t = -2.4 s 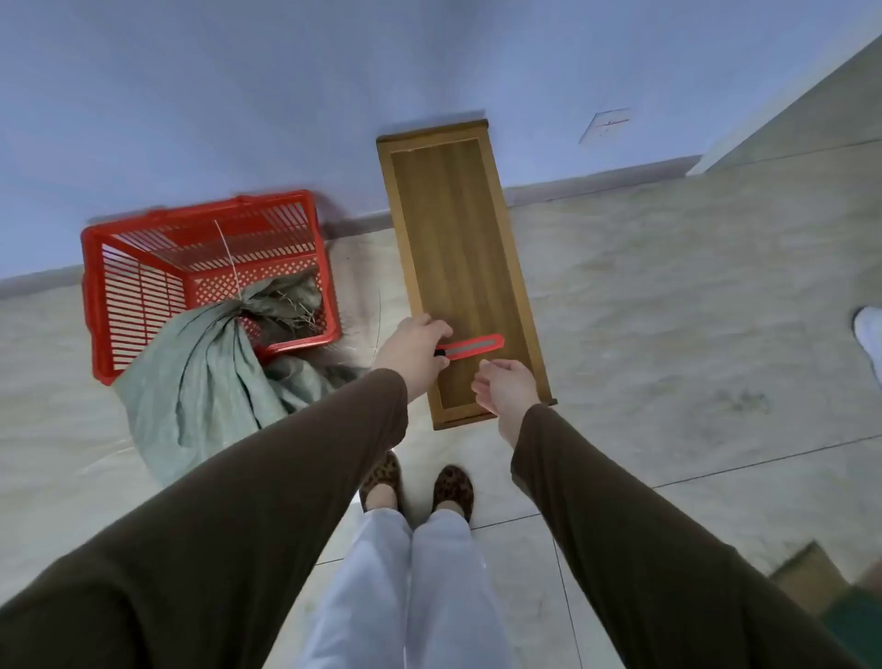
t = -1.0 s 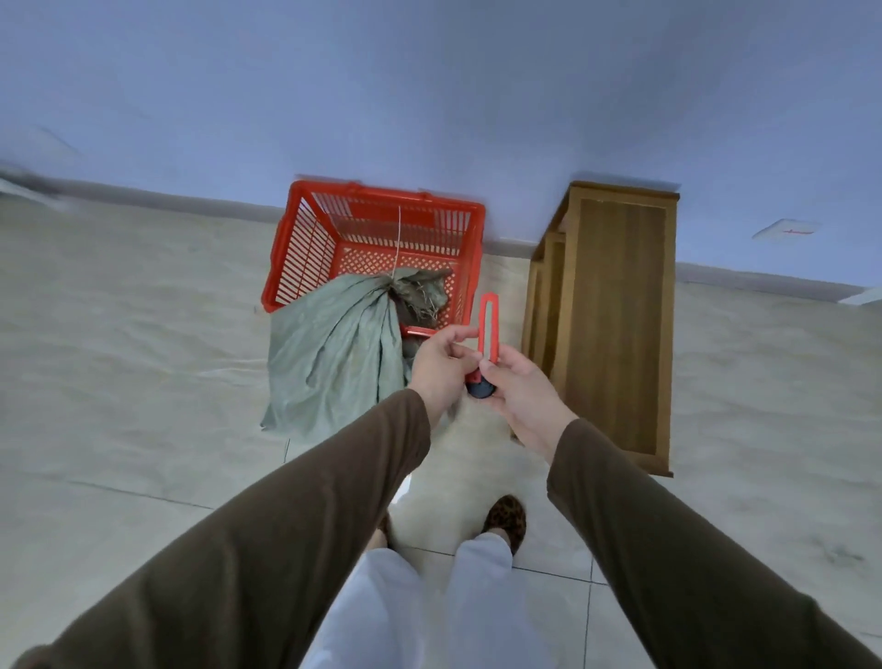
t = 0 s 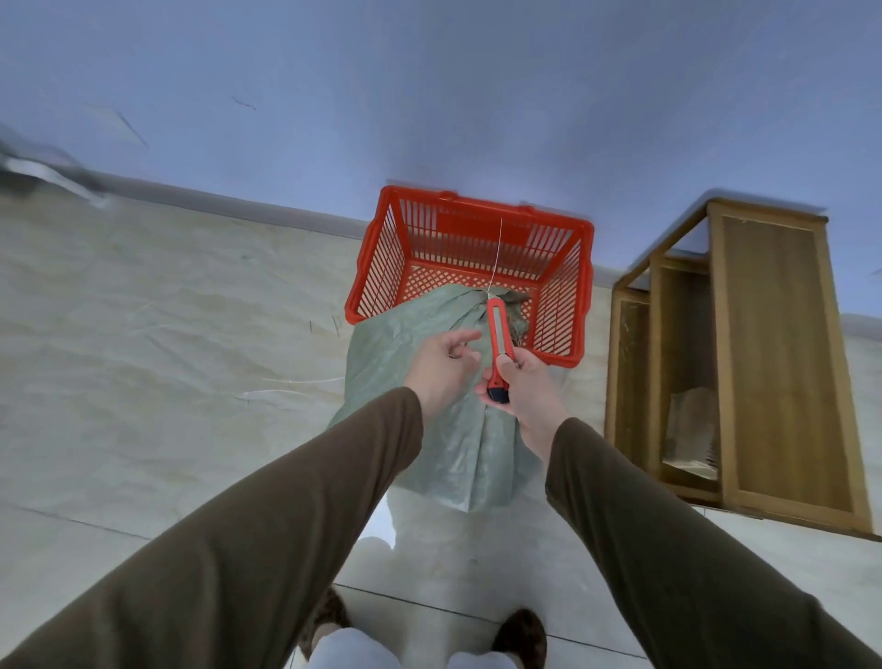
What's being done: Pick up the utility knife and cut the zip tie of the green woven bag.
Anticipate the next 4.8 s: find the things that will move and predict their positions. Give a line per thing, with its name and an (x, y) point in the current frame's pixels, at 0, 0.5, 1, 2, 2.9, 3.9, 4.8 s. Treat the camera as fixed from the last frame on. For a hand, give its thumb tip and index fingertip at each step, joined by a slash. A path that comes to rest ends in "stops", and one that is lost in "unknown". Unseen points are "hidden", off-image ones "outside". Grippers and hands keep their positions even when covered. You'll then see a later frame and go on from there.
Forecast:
red utility knife: (500, 348) (515, 315) (497, 302) (489, 314) (473, 307) (480, 328) (485, 331)
green woven bag: (434, 400) (434, 400) (448, 404) (445, 416) (442, 421) (444, 428) (449, 434)
left hand: (467, 354)/(475, 334) (456, 292)/(441, 268) (444, 296)/(463, 308) (468, 340)/(466, 282) (453, 313)/(436, 285) (457, 313)/(445, 291) (475, 317)/(460, 303)
right hand: (503, 356)/(491, 352) (518, 315)/(507, 325) (500, 299)/(482, 309) (491, 313)/(471, 315) (485, 319)/(480, 337) (484, 331)/(485, 313) (481, 332)/(487, 340)

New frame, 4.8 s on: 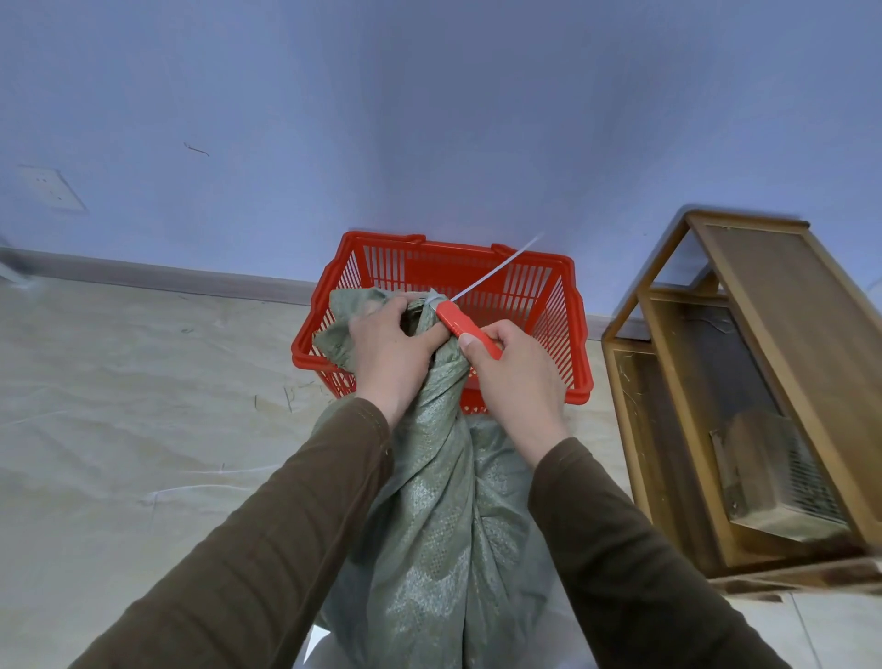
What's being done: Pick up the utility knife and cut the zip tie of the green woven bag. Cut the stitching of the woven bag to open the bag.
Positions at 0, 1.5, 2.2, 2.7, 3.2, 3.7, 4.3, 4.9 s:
red utility knife: (471, 332) (481, 354) (504, 351) (517, 342) (506, 339) (526, 332) (533, 334) (557, 352)
green woven bag: (434, 490) (431, 498) (438, 497) (445, 493) (433, 492) (419, 475) (417, 474) (430, 470)
white zip tie: (482, 277) (503, 333) (520, 287) (521, 301) (537, 348) (333, 304) (326, 283) (318, 261)
left hand: (457, 312)/(436, 307) (445, 340)/(447, 336) (464, 306)/(463, 296) (448, 297)/(465, 314) (395, 297)/(406, 310) (224, 334)/(232, 324) (219, 371)/(224, 368) (283, 316)/(296, 314)
right hand: (466, 331)/(476, 347) (472, 352)/(476, 357) (464, 331)/(466, 336) (480, 332)/(481, 321) (469, 324)/(471, 323) (490, 317)/(490, 307) (503, 314)/(503, 303) (532, 326)/(539, 319)

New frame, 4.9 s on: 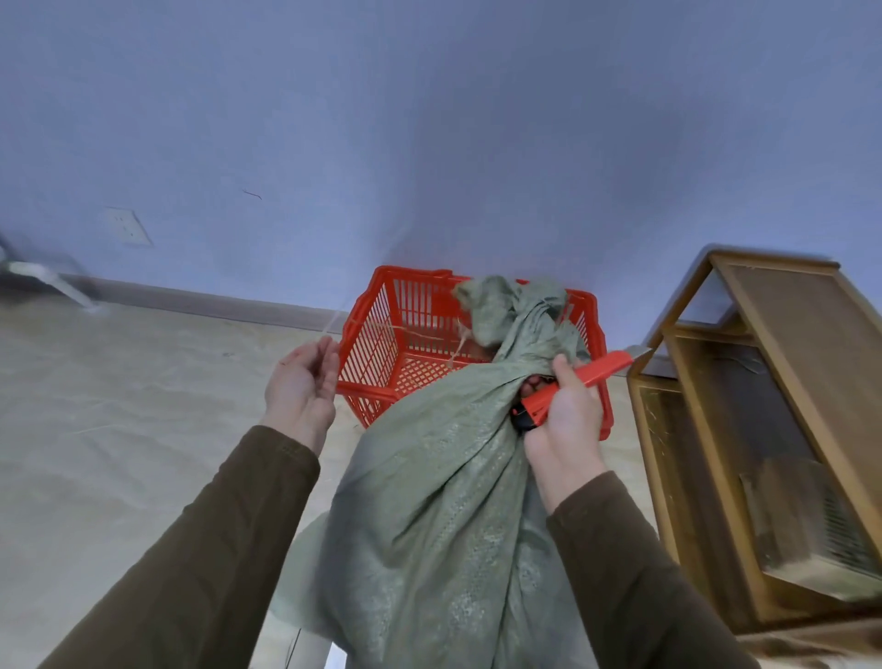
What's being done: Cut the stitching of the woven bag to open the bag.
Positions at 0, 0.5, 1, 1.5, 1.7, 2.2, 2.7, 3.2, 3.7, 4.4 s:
red utility knife: (575, 385) (522, 366) (529, 368) (556, 357) (592, 269) (605, 92) outside outside outside hidden
green woven bag: (448, 497) (445, 503) (435, 500) (438, 450) (462, 393) (450, 181) outside outside (600, 137) (546, 342)
white zip tie: (351, 292) (307, 333) (259, 377) (208, 424) (208, 424) (208, 424) hidden hidden hidden hidden
left hand: (318, 343)/(330, 342) (435, 389)/(433, 378) (305, 348)/(285, 361) (438, 311)/(453, 308) (460, 313)/(475, 282) (394, 99)/(433, 103) outside outside/(569, 17) (322, 269)/(390, 181) (262, 508)/(335, 406)
right hand: (551, 359)/(558, 352) (490, 348)/(490, 337) (498, 348)/(500, 338) (522, 313)/(508, 325) (545, 211)/(548, 247) (491, 61)/(462, 67) outside outside outside outside/(848, 376)

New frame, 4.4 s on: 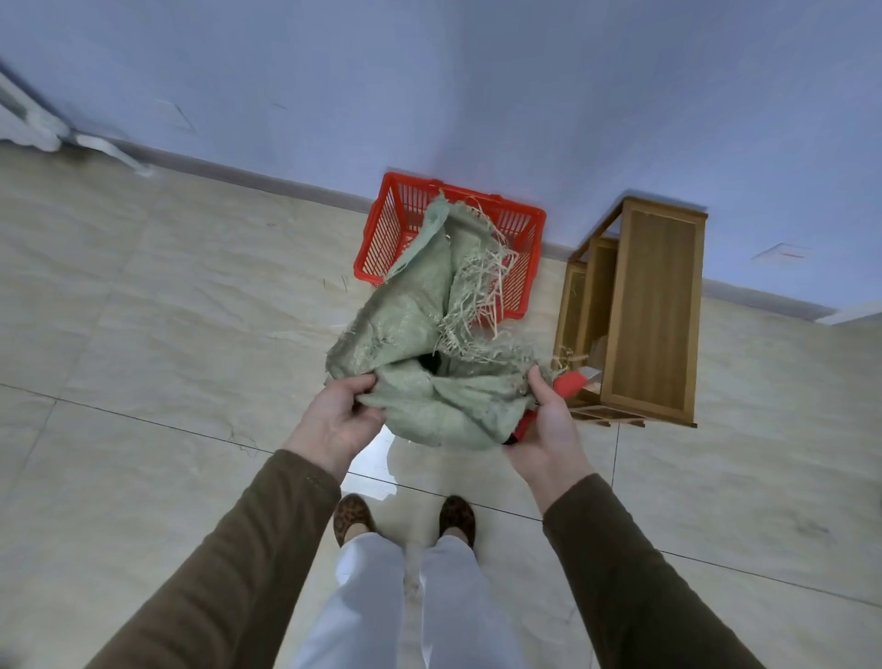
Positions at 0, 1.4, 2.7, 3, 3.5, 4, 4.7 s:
red utility knife: (546, 406) (538, 312) (486, 356) (503, 332) (522, 429) (500, 410) (511, 423)
green woven bag: (434, 352) (446, 327) (455, 331) (461, 333) stops
left hand: (381, 380)/(391, 361) (477, 377)/(474, 367) (460, 367)/(458, 366) (465, 356)/(473, 354) (452, 365)/(459, 361) (453, 370)/(464, 367) (477, 370)/(489, 380)
right hand: (522, 364)/(499, 360) (523, 290)/(522, 283) (479, 392)/(490, 386) (499, 360)/(506, 340) (520, 442)/(523, 417) (512, 413)/(498, 389) (494, 423)/(496, 409)

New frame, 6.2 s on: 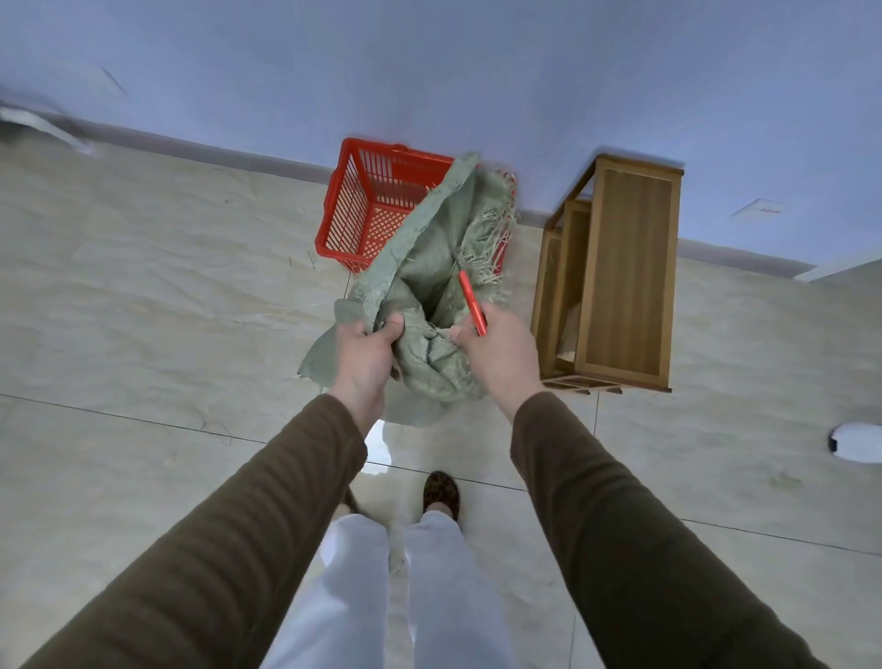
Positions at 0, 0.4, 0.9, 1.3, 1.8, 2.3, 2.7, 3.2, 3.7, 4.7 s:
red utility knife: (471, 302) (462, 313) (527, 239) (501, 343) (479, 309) (475, 244) (528, 276) (454, 375) (465, 380) (491, 366)
green woven bag: (413, 303) (425, 307) (448, 283) (437, 329) (442, 356) (444, 329) (448, 342) (452, 344) (457, 340) (458, 338)
left hand: (400, 317)/(402, 322) (440, 339)/(440, 306) (429, 319)/(431, 331) (434, 333)/(364, 260) (443, 359)/(453, 353) (431, 311)/(457, 304) (425, 305)/(439, 309) (422, 306)/(427, 314) (434, 318)/(450, 351) (425, 293)/(438, 312)
right hand: (454, 327)/(465, 331) (448, 329)/(457, 344) (517, 274)/(533, 271) (469, 376)/(502, 384) (455, 324)/(464, 334) (447, 258)/(450, 270) (505, 272)/(522, 262) (446, 372)/(450, 397) (457, 348)/(442, 371) (467, 364)/(483, 382)

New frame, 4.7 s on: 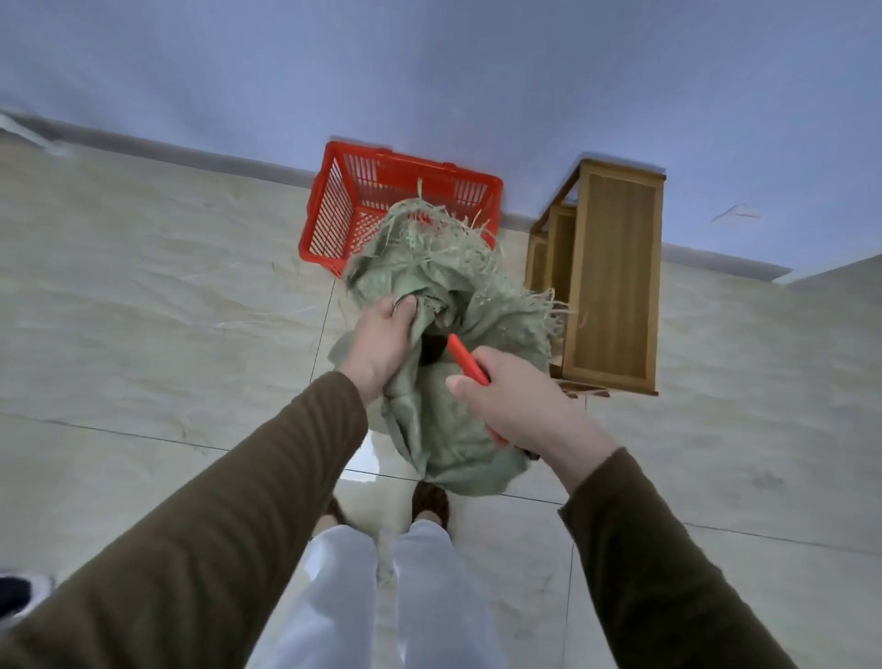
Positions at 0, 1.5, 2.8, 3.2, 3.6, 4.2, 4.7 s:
red utility knife: (477, 374) (555, 253) (472, 315) (499, 349) (516, 315) (491, 288) (496, 218)
green woven bag: (444, 345) (448, 339) (460, 337) (473, 349) (456, 355) (439, 333) (451, 309)
left hand: (409, 299)/(423, 318) (421, 279)/(428, 286) (437, 285)/(447, 278) (464, 315)/(476, 315) (429, 321)/(427, 327) (410, 293)/(425, 292) (415, 331)/(421, 275)
right hand: (452, 372)/(469, 390) (539, 257)/(546, 247) (468, 322)/(472, 318) (480, 320)/(470, 334) (500, 291)/(495, 310) (449, 284)/(474, 274) (464, 248)/(482, 255)

